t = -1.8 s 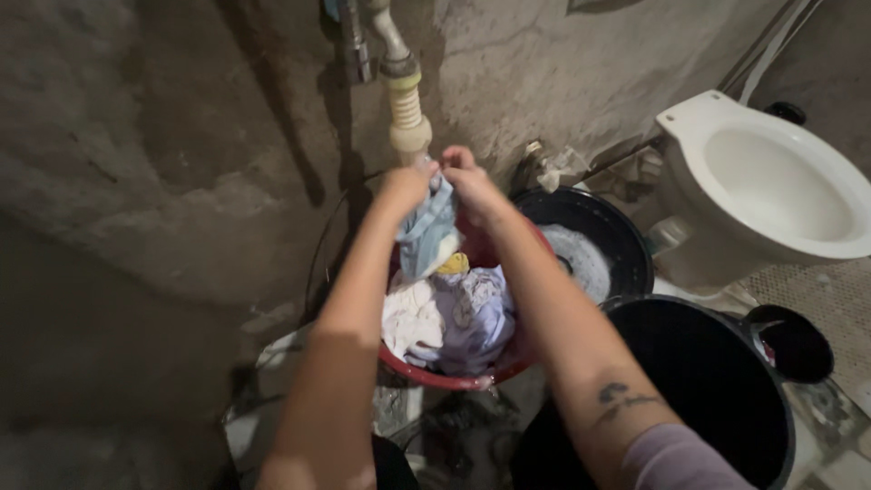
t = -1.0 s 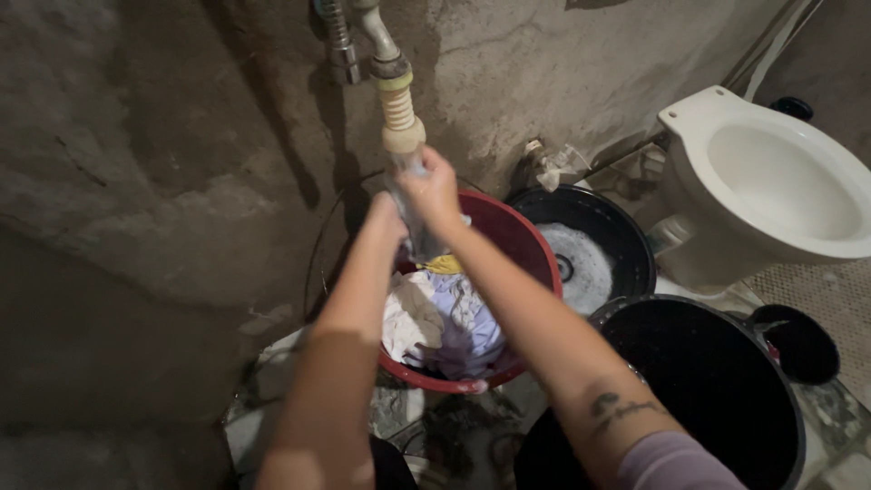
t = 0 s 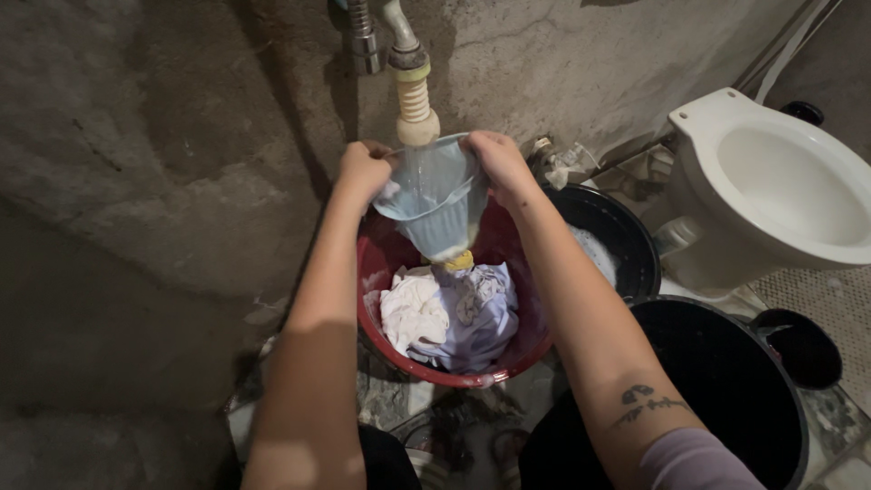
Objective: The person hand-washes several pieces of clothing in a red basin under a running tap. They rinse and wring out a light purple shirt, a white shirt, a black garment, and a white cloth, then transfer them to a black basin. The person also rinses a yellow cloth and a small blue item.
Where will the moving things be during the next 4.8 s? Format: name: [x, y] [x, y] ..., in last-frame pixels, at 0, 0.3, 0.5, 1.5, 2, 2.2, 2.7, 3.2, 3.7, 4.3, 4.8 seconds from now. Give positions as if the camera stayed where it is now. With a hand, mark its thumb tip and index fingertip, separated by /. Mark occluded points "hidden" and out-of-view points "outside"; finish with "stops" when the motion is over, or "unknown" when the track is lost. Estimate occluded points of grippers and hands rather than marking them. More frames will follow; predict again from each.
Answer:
light blue and white garment: [434, 200] [438, 225] [430, 210] [404, 166] [438, 178] [444, 197] [413, 213] [433, 191] [422, 195] [422, 172] [440, 196]
left hand: [395, 165]/[392, 160] [416, 168]/[430, 194] [408, 145]/[431, 161] [409, 168]/[434, 170] [426, 181]/[434, 186] [420, 177]/[413, 186] [418, 148]/[419, 144] [400, 162]/[421, 194] [399, 172]/[417, 174] [409, 165]/[428, 170] [425, 170]/[414, 183]
right hand: [469, 142]/[460, 150] [441, 162]/[433, 169] [449, 154]/[440, 168] [394, 177]/[402, 150] [434, 160]/[433, 154] [447, 162]/[443, 162] [440, 175]/[429, 162] [449, 153]/[443, 139] [432, 153]/[426, 160] [405, 168]/[409, 167] [442, 160]/[437, 161]

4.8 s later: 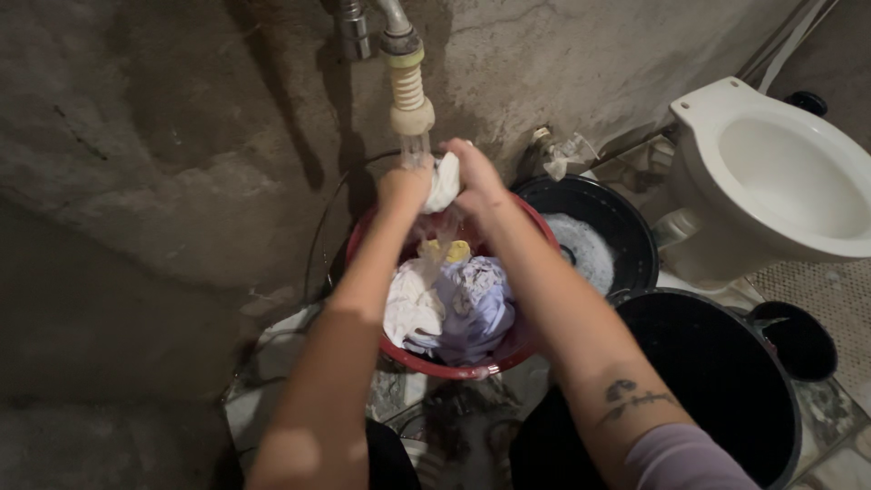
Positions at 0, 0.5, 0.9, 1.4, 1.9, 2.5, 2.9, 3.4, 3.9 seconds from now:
light blue and white garment: [441, 182] [427, 186] [430, 204] [440, 206] [428, 198] [429, 210] [437, 203] [426, 181] [412, 193]
left hand: [427, 155]/[415, 169] [433, 146]/[419, 144] [416, 176]/[400, 157] [454, 199]/[446, 186] [411, 131]/[419, 129] [444, 198]/[436, 192] [426, 143]/[426, 140] [403, 147]/[420, 157] [398, 161]/[424, 180]
right hand: [444, 146]/[439, 147] [438, 178]/[431, 168] [452, 132]/[450, 130] [446, 132]/[441, 122] [435, 165]/[430, 167] [470, 91]/[466, 105] [442, 160]/[445, 174] [440, 141]/[432, 144] [394, 158]/[396, 168]

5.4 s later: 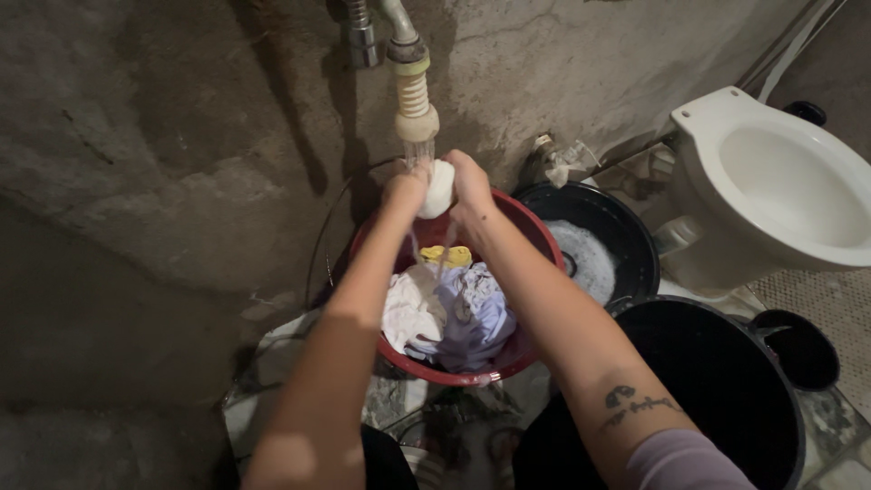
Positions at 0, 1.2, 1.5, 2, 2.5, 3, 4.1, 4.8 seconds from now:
light blue and white garment: [435, 189] [427, 188] [437, 184] [438, 192] [437, 199] [422, 214] [448, 191] [422, 184]
left hand: [423, 163]/[419, 167] [427, 181]/[421, 170] [413, 164]/[404, 163] [446, 162]/[426, 153] [418, 153]/[407, 153] [407, 149]/[416, 149] [441, 147]/[433, 130] [397, 153]/[420, 155]
right hand: [447, 154]/[439, 158] [441, 186]/[439, 171] [451, 168]/[449, 160] [441, 162]/[447, 154] [443, 162]/[445, 162] [426, 164]/[429, 177] [442, 149]/[418, 161] [421, 148]/[425, 138]

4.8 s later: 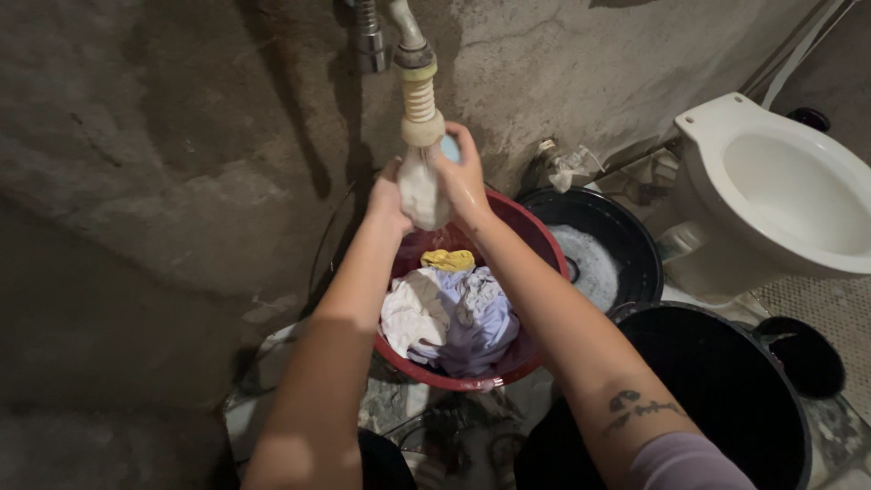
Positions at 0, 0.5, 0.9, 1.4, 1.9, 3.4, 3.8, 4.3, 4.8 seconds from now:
light blue and white garment: [426, 186] [438, 165] [438, 204] [435, 162] [445, 184] [442, 203] [434, 189] [430, 164] [427, 162]
left hand: [401, 156]/[424, 158] [460, 152]/[445, 164] [432, 145]/[427, 170] [418, 154]/[407, 144] [438, 188]/[429, 188] [424, 173]/[449, 193] [410, 150]/[434, 152] [420, 153]/[456, 169] [419, 161]/[439, 161]
right hand: [425, 151]/[429, 141] [431, 159]/[413, 170] [426, 168]/[412, 176] [449, 139]/[447, 142] [446, 146]/[451, 135] [427, 151]/[419, 142] [443, 150]/[422, 166] [408, 166]/[417, 151] [411, 163]/[419, 158]

